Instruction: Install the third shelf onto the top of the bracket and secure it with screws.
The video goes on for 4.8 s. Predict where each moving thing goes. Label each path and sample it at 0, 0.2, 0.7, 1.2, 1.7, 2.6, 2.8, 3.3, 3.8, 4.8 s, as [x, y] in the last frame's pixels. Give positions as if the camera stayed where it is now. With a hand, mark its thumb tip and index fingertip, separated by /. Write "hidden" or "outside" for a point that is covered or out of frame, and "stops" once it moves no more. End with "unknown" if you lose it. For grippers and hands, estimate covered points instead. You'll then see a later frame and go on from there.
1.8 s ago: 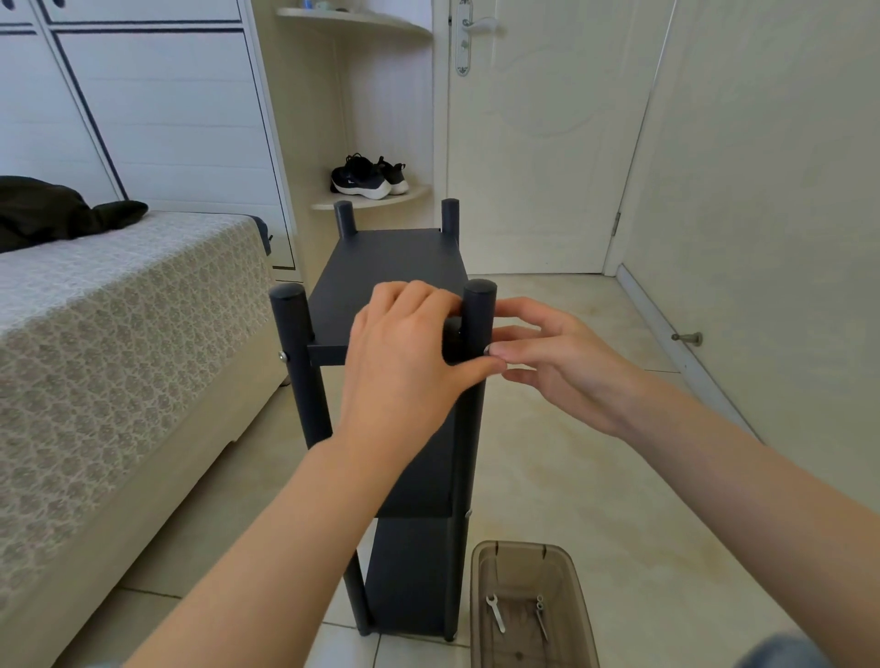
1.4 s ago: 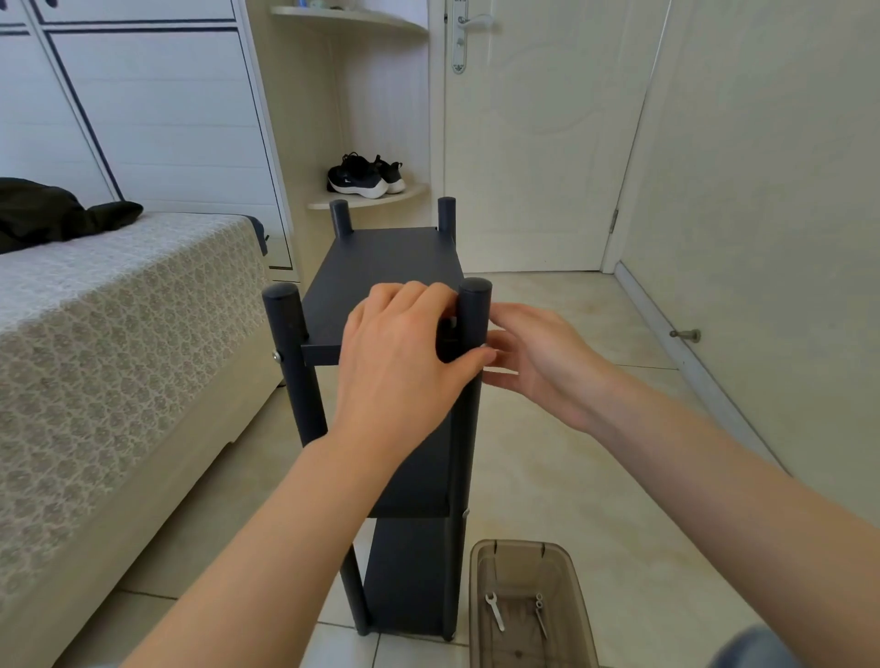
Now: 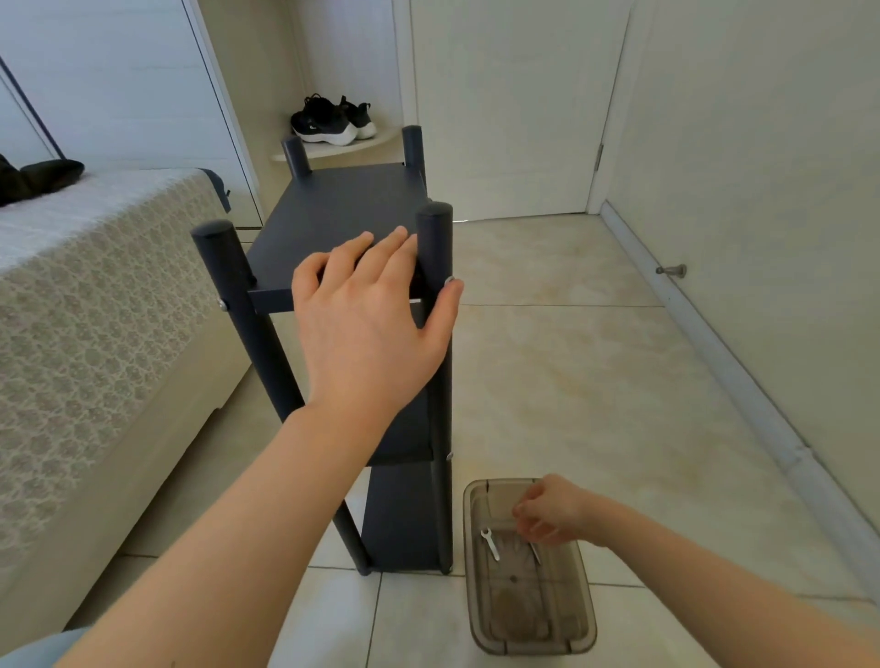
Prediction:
black three-tier shelf rack: [406, 406] [411, 421] [424, 399] [431, 397] [428, 400] [396, 414] [353, 394] [262, 384] [279, 384] [340, 440]
left hand: [451, 271]/[416, 243] [451, 275]/[414, 258] [453, 272]/[417, 271] [453, 274]/[420, 278] [453, 275]/[420, 281] [440, 264]/[408, 245] [378, 236]/[355, 248] [198, 247]/[207, 277] [172, 384]/[170, 386] [237, 562]/[236, 536]
right hand: [521, 514]/[523, 527] [536, 545]/[538, 557] [516, 540]/[517, 543] [519, 532]/[520, 532] [530, 533]/[522, 532] [451, 380]/[448, 397] [426, 354]/[421, 371] [306, 325]/[298, 344] [289, 372]/[291, 377] [319, 491]/[326, 493]

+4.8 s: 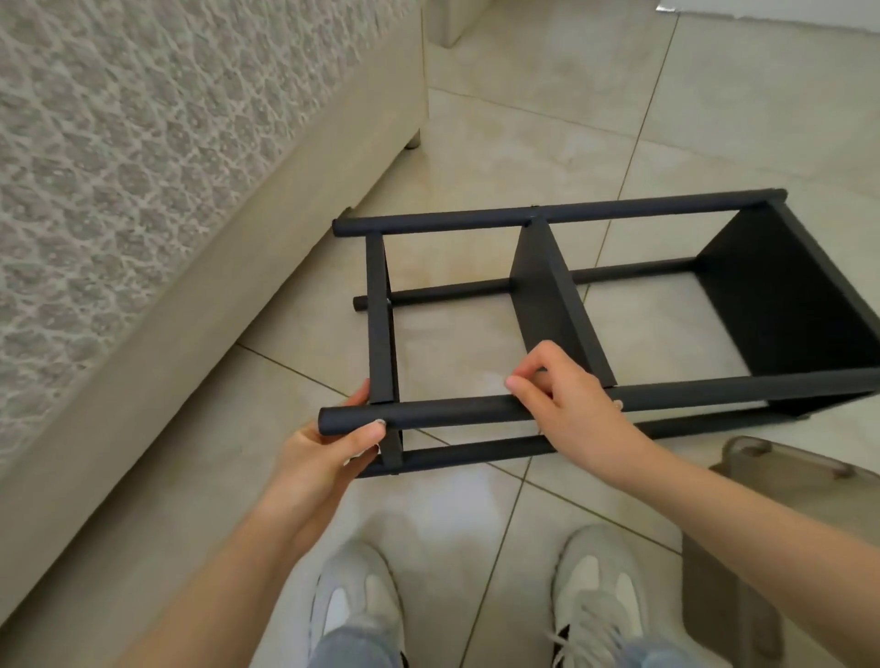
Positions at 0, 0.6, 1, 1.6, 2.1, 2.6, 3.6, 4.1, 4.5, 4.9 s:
black three-tier shelf rack: [557, 310] [555, 319] [555, 319] [549, 310] [546, 303] [544, 300] stops
left hand: [382, 433]/[377, 389] [403, 448]/[385, 351] [404, 452]/[417, 370] [407, 451]/[415, 380] stops
right hand: [505, 375]/[516, 383] [511, 404]/[521, 407] [507, 405]/[519, 410] [429, 406]/[422, 404] [401, 420]/[395, 423] [401, 422]/[393, 425] [402, 428]/[387, 438] [400, 429]/[391, 444] stops

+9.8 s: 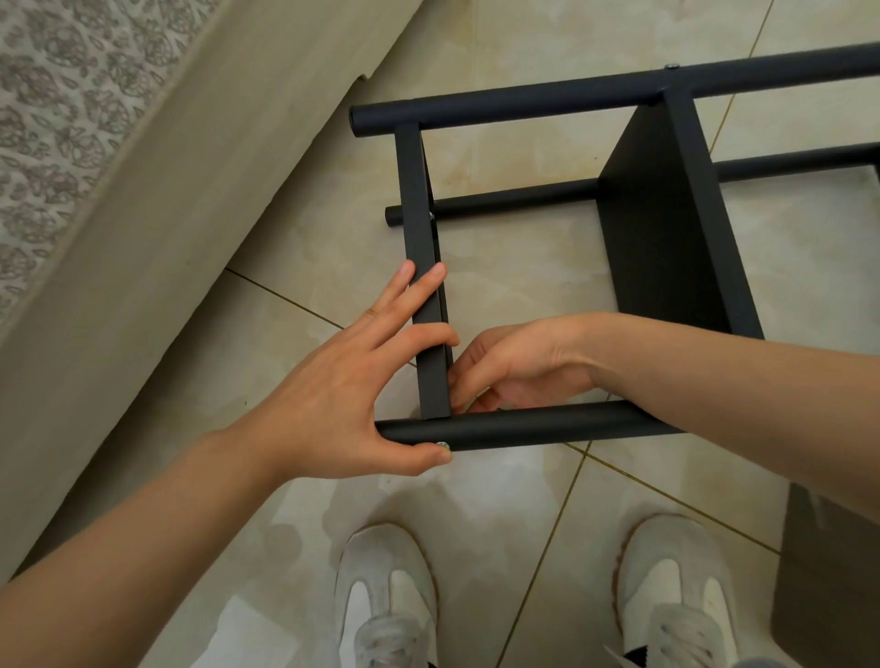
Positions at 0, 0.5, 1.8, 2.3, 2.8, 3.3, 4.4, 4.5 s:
black three-tier shelf rack: [675, 226] [675, 226] [678, 219] [685, 230] [704, 274] [730, 251] hidden hidden
left hand: [455, 453]/[467, 345] [454, 452]/[465, 345] [453, 450]/[468, 336] [453, 450]/[424, 315] [442, 447]/[422, 379] [417, 426]/[406, 359] unknown
right hand: [445, 408]/[433, 418] [444, 409]/[430, 421] [444, 408]/[433, 419] [478, 385]/[479, 410] [550, 429]/[516, 397] [651, 402]/[609, 361] unknown

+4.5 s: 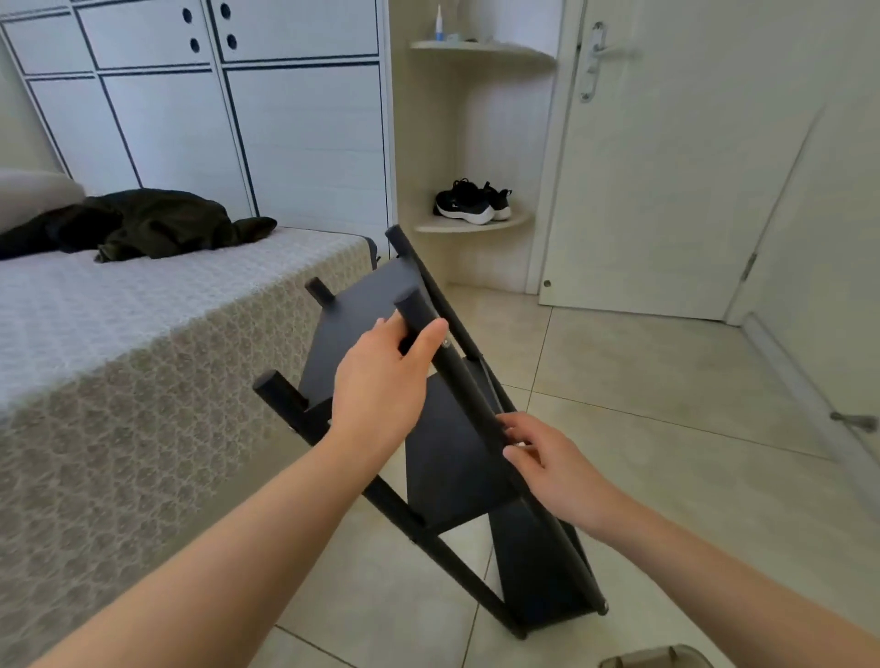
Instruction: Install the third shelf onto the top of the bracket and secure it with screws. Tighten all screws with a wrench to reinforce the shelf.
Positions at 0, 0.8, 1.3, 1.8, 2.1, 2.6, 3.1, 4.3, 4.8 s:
black three-tier shelf rack: [454, 448] [479, 491] [444, 527] [454, 565] [506, 581] [474, 541] [484, 511] [493, 511] [539, 559]
left hand: [437, 316]/[435, 359] [493, 316]/[463, 317] [474, 335]/[462, 391] [501, 431]/[491, 425] [504, 474]/[517, 440] [463, 527]/[483, 423] [399, 395]/[410, 329] [443, 338]/[364, 257] [641, 428]/[618, 365]
right hand: [502, 446]/[483, 419] [524, 450]/[515, 420] [491, 492]/[487, 463] [532, 521]/[528, 509] [632, 434]/[628, 429] [605, 404]/[610, 384] [628, 411]/[632, 393] [596, 504]/[587, 459] [604, 484]/[591, 447]

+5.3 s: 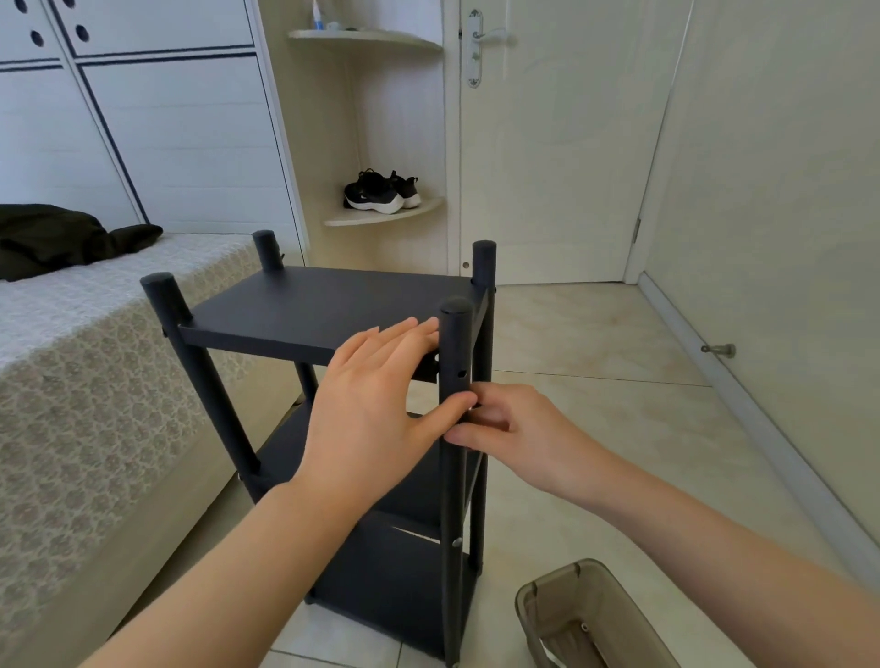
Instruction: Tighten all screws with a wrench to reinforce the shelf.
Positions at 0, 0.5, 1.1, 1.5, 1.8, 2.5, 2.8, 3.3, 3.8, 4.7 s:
black three-tier shelf rack: [406, 489] [398, 491] [400, 514] [405, 511] [411, 511] [396, 481] [394, 482] [383, 485] [391, 501] [381, 485]
translucent brown plastic bin: [588, 621] [588, 621] outside outside outside stops
long silver screw: outside outside hidden hidden hidden hidden hidden hidden [527, 553] [493, 411]
left hand: [470, 392]/[444, 338] [471, 391]/[438, 342] [478, 411]/[434, 343] [476, 406]/[431, 340] [478, 407]/[436, 343] [473, 401]/[429, 342] [470, 400]/[425, 342] [477, 410]/[434, 349] [442, 371]/[448, 332] [417, 352]/[453, 358]
right hand: [444, 426]/[437, 414] [535, 503]/[529, 494] outside outside/[501, 666] outside outside outside/[546, 653] [542, 654]/[533, 645] [521, 537]/[529, 528] [486, 405]/[494, 397]

